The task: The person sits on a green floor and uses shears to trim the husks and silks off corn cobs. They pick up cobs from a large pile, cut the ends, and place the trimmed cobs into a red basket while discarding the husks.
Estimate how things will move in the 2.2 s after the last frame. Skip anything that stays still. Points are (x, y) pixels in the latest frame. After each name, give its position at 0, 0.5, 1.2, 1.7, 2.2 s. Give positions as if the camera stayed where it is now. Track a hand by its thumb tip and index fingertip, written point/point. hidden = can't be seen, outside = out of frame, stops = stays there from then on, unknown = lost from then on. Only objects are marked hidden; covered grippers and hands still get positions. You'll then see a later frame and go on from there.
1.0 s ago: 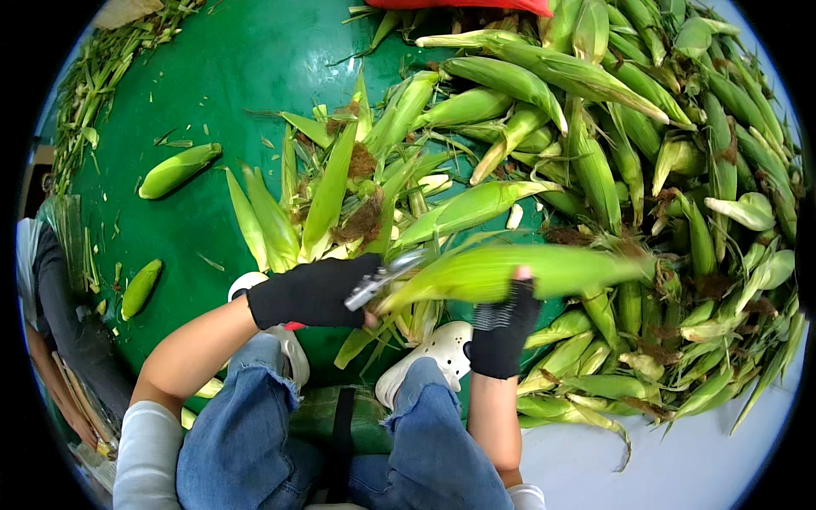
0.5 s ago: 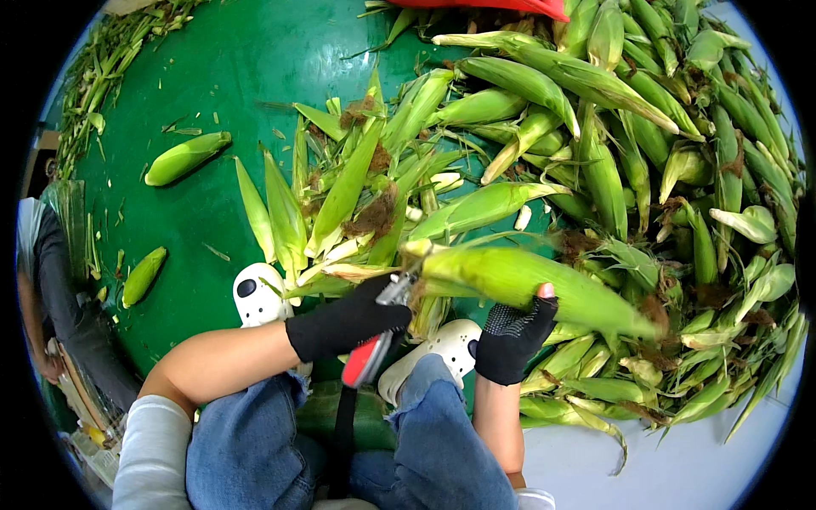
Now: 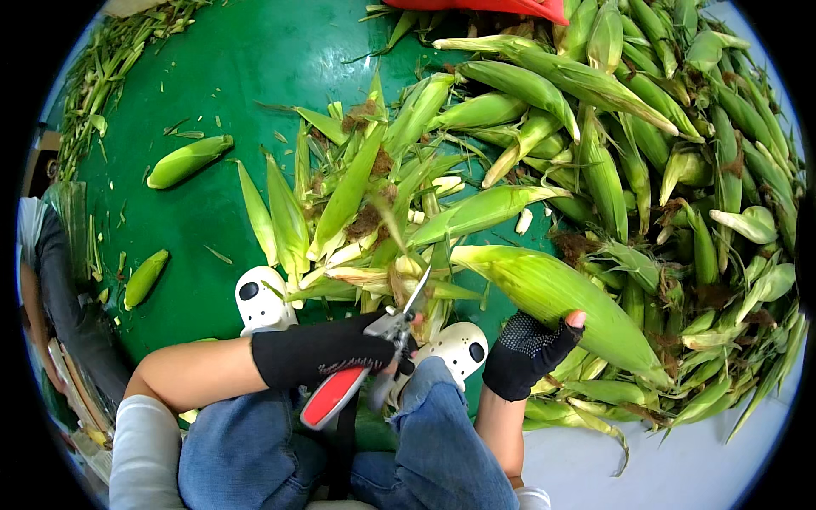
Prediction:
red-handled shears: (386, 339) (392, 332) (368, 249) (362, 237) (390, 319)
large green corn cob: (561, 303) (535, 296) (523, 288) (473, 293) (532, 274)
long green husk leaf: hidden hidden (430, 247) (380, 284) hidden
left hand: (390, 368)/(409, 319) (405, 349)/(411, 325) (350, 295)/(367, 230) (351, 286)/(365, 223) (400, 347)/(410, 290)
right hand: (582, 321)/(570, 288) (550, 307)/(543, 282) (553, 303)/(515, 258) (466, 338)/(494, 286) (576, 291)/(556, 260)

